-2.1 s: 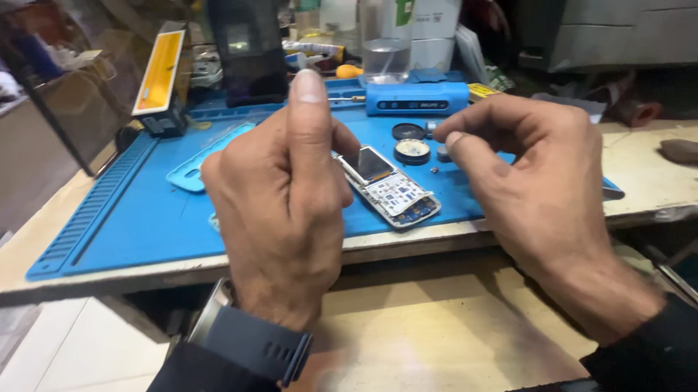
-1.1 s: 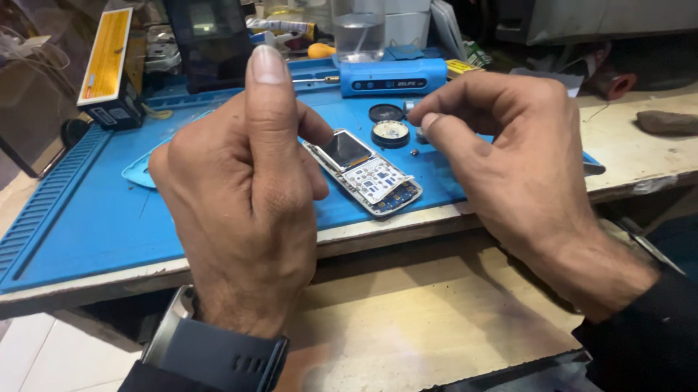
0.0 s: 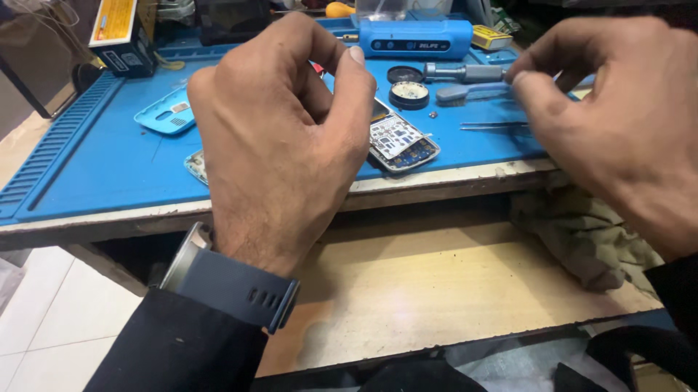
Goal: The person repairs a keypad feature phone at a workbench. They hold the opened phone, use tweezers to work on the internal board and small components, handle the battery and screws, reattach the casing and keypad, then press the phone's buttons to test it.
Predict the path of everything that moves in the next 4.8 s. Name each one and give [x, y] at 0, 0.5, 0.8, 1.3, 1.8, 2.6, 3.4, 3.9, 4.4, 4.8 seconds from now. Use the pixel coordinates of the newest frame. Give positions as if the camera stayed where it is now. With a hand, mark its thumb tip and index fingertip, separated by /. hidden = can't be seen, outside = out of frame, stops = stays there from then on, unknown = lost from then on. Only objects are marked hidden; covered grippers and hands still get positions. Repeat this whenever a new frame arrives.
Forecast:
metal tweezers: [510, 126] [510, 126] [516, 125] [525, 109] hidden hidden [480, 41] hidden hidden hidden
left hand: [357, 48]/[347, 81] [361, 41]/[354, 73] [369, 39]/[362, 70] [368, 49]/[361, 77] [403, 4]/outside [390, 21]/[370, 15] [404, 27]/[396, 18] [400, 30]/[395, 43] [412, 40]/[417, 70] [446, 43]/[403, 76]
right hand: [533, 79]/[529, 70] [543, 93]/[522, 86] [547, 115]/[519, 110] [556, 101]/[537, 103] [551, 16]/[539, 20] [447, 47]/[445, 30] [517, 37]/[494, 64] [532, 49]/[532, 88] [547, 40]/[531, 58] [545, 47]/[536, 61]

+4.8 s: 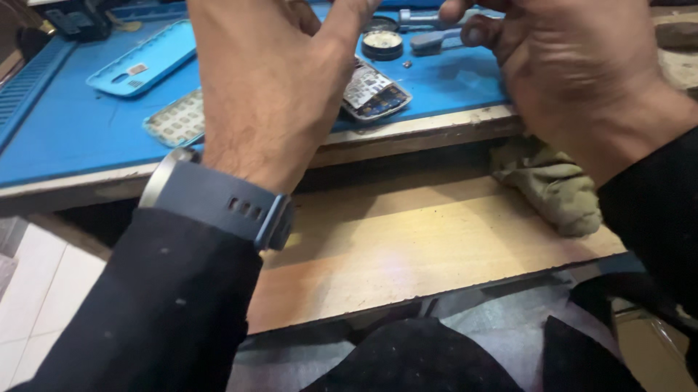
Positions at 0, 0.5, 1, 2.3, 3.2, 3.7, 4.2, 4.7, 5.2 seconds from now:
round black tin lid with red and purple label: [381, 24] [381, 24] [381, 24] [381, 24] [381, 24] hidden hidden hidden outside
left hand: outside/[338, 18] outside outside outside/[329, 45] outside [403, 7]/outside [416, 22]/outside outside outside

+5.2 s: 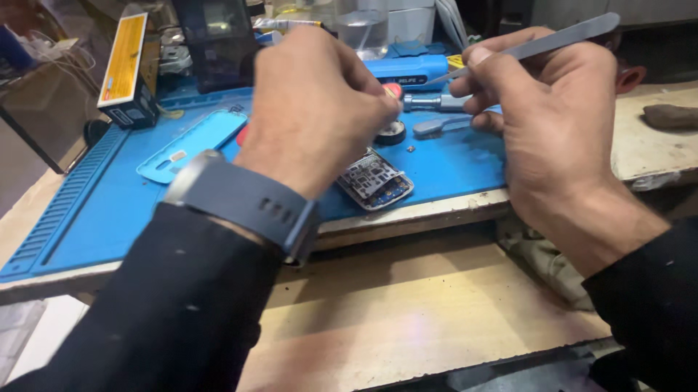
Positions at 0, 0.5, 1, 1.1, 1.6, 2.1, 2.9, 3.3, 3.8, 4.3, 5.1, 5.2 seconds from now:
metal tweezers: [521, 51] [522, 53] [522, 53] [523, 53] [510, 60] [442, 76] hidden hidden hidden hidden hidden hidden
round black tin lid with red and purple label: [392, 91] [399, 125] [399, 125] [398, 125] [385, 131] stops
left hand: [393, 99]/[368, 98] [394, 124]/[382, 119] [396, 132]/[390, 118] [395, 126]/[387, 117] [388, 102]/[380, 74] [377, 88]/[360, 79] [369, 91]/[361, 98] [366, 98]/[361, 110] [368, 99]/[354, 119] [374, 101]/[345, 122] [369, 104]/[348, 119] [369, 105]/[347, 120]
right hand: [478, 51]/[465, 57] [483, 51]/[467, 56] [479, 53]/[465, 58] [479, 55]/[465, 60] [475, 59]/[460, 71] [459, 58]/[444, 76] [430, 97]/[424, 97] [441, 101]/[435, 113] [446, 107]/[437, 116] stops

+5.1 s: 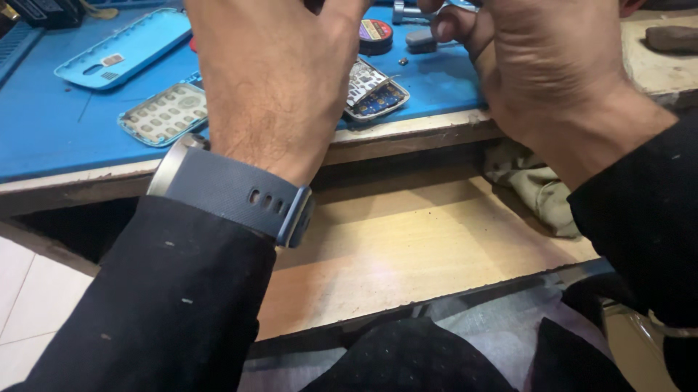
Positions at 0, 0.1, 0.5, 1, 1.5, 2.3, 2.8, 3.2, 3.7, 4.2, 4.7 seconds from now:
left hand: outside/[333, 5] outside/[332, 8] outside/[336, 10] outside/[334, 10] outside/[339, 10] outside/[337, 16] outside/[335, 23] outside/[345, 39] outside/[342, 42] outside/[354, 38] outside/[344, 41]
right hand: outside/[448, 3] outside/[448, 4] outside/[447, 0] outside/[448, 1] outside outside/[458, 0] outside/[454, 6] outside/[467, 9] outside/[468, 13] outside/[469, 15] outside

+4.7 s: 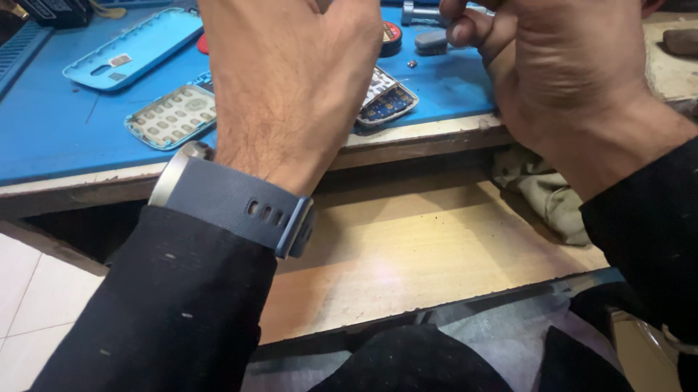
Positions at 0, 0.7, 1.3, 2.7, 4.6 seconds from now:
left hand: outside/[349, 44] outside/[364, 33] [369, 11]/[355, 55] [378, 31]/[362, 57] unknown
right hand: outside outside/[492, 1] unknown

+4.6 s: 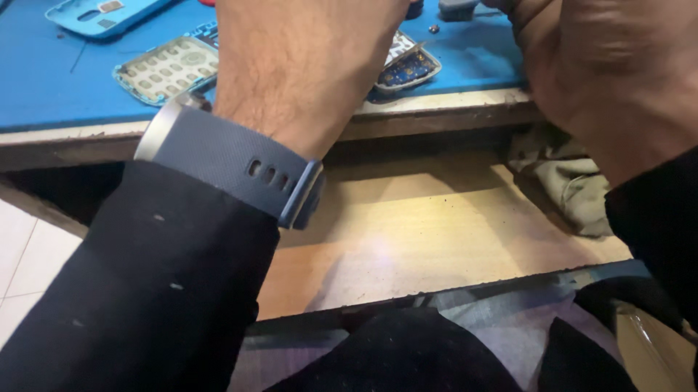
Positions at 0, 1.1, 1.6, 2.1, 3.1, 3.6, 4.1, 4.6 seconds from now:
right hand: outside/[555, 14] outside outside outside outside outside outside outside

